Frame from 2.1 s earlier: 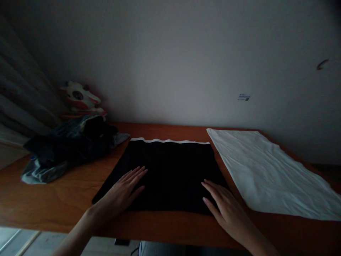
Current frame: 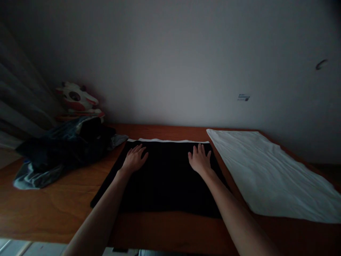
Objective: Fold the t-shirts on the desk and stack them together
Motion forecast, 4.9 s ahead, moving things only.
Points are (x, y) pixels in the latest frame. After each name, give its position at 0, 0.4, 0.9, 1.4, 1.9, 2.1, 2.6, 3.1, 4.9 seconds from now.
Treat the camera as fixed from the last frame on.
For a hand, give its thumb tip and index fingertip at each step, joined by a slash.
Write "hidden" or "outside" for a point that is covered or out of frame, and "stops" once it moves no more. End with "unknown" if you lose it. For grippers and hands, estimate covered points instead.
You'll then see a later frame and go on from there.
black t-shirt with white trim: (168, 174) (168, 174) (168, 174) (168, 174) (168, 174) (168, 174) (168, 174) (168, 181) (283, 162)
left hand: (147, 154)/(146, 148) (146, 154)/(145, 148) (149, 154)/(150, 147) (143, 154)/(140, 147) (139, 150)/(134, 146) (140, 150)/(133, 146) (141, 150)/(136, 145) (138, 149)/(133, 150) (236, 102)/(232, 91)
right hand: (188, 152)/(192, 147) (184, 196)/(187, 171) (194, 179)/(197, 169) (187, 158)/(190, 150) (190, 156)/(193, 150) (190, 156)/(193, 150) (192, 160)/(196, 153) (192, 160)/(195, 153) (330, 168)/(339, 165)

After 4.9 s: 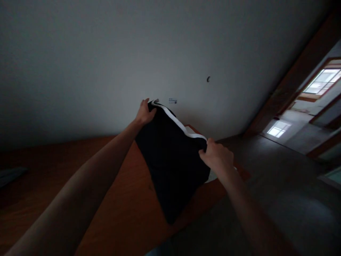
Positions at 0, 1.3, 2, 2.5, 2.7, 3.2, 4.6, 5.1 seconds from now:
black t-shirt with white trim: (172, 158) (170, 165) stops
dark t-shirt with blue patterned band: outside outside outside outside outside (52, 182) (68, 179) (82, 172)
left hand: (155, 109)/(152, 100) (76, 184)/(78, 179) outside outside outside (94, 190)/(107, 172) (69, 187)/(63, 174) (65, 178)/(73, 176)
right hand: (203, 150)/(208, 146) (121, 167)/(128, 170) (117, 171)/(125, 170) (116, 172)/(123, 171) (117, 171)/(124, 171) (108, 180)/(121, 156) (103, 170)/(105, 161) (132, 154)/(134, 148)

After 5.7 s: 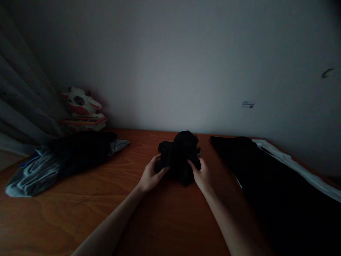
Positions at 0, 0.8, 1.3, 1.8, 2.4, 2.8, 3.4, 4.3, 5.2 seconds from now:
dark t-shirt with blue patterned band: (180, 156) (181, 160) (176, 172) (173, 163) (171, 163) (175, 156) (169, 157) (171, 159) (170, 162)
left hand: (169, 167)/(165, 155) (169, 174)/(168, 158) (161, 161)/(156, 150) (137, 148)/(137, 144) (168, 184)/(170, 172) (132, 146)/(135, 145) (153, 175)/(159, 155) (154, 170)/(160, 162) (156, 167)/(154, 160)
right hand: (188, 160)/(192, 158) (192, 159)/(202, 149) (196, 163)/(194, 158) (214, 157)/(220, 152) (190, 166)/(195, 159) (224, 153)/(209, 148) (193, 164)/(193, 160) (200, 159)/(199, 157) (197, 159)/(196, 159)

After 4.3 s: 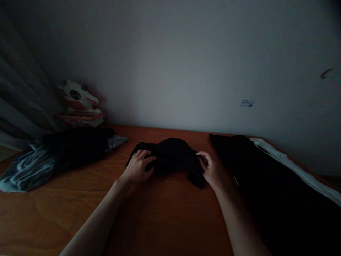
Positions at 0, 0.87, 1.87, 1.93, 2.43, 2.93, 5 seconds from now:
dark t-shirt with blue patterned band: (169, 156) (168, 159) (163, 180) (165, 180) (167, 184) (168, 185) (170, 195)
left hand: (152, 166)/(158, 159) (154, 164)/(152, 157) (137, 151)/(138, 145) (136, 148)/(135, 142) (148, 156)/(146, 153) unknown
right hand: (198, 157)/(197, 155) (195, 156)/(194, 157) (206, 152)/(208, 149) (206, 152)/(210, 149) (193, 162)/(200, 155) (211, 156)/(216, 153) (227, 170)/(233, 173)

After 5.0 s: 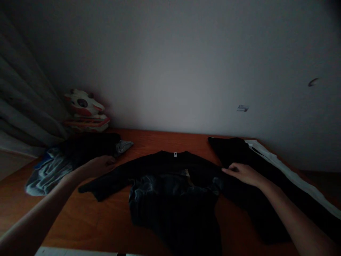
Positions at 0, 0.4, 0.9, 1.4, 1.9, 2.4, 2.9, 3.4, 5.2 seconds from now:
dark t-shirt with blue patterned band: (175, 193) (173, 194) (172, 193) (173, 178) (174, 181) (175, 175) (178, 177) (181, 172) (180, 171)
left hand: (115, 165)/(114, 163) (153, 156)/(152, 156) (139, 185)/(139, 187) (157, 131)/(158, 125) (149, 161)/(142, 151) (138, 160)/(137, 162) (154, 202)/(158, 200) (160, 186)/(163, 168) (161, 189)/(163, 179)
right hand: (223, 171)/(228, 173) (196, 158)/(199, 157) (214, 192)/(217, 195) (193, 140)/(193, 134) (191, 163)/(195, 155) (205, 161)/(206, 163) unknown

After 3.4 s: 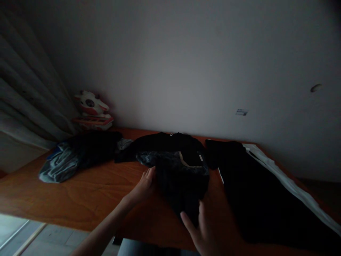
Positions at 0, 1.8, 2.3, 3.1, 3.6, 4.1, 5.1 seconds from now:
dark t-shirt with blue patterned band: (176, 171) (174, 169) (171, 166) (170, 165) (169, 160) (167, 170) (166, 154)
left hand: (154, 182)/(158, 166) (155, 184)/(158, 175) (133, 157)/(134, 159) (124, 164)/(124, 161) (112, 164)/(116, 155) (125, 174)/(129, 172) (133, 154)/(136, 152)
right hand: (183, 218)/(188, 203) (218, 186)/(210, 180) (222, 181)/(223, 182) (219, 182)/(218, 176) (246, 172)/(251, 164) (209, 183)/(212, 181) (207, 161)/(205, 163)

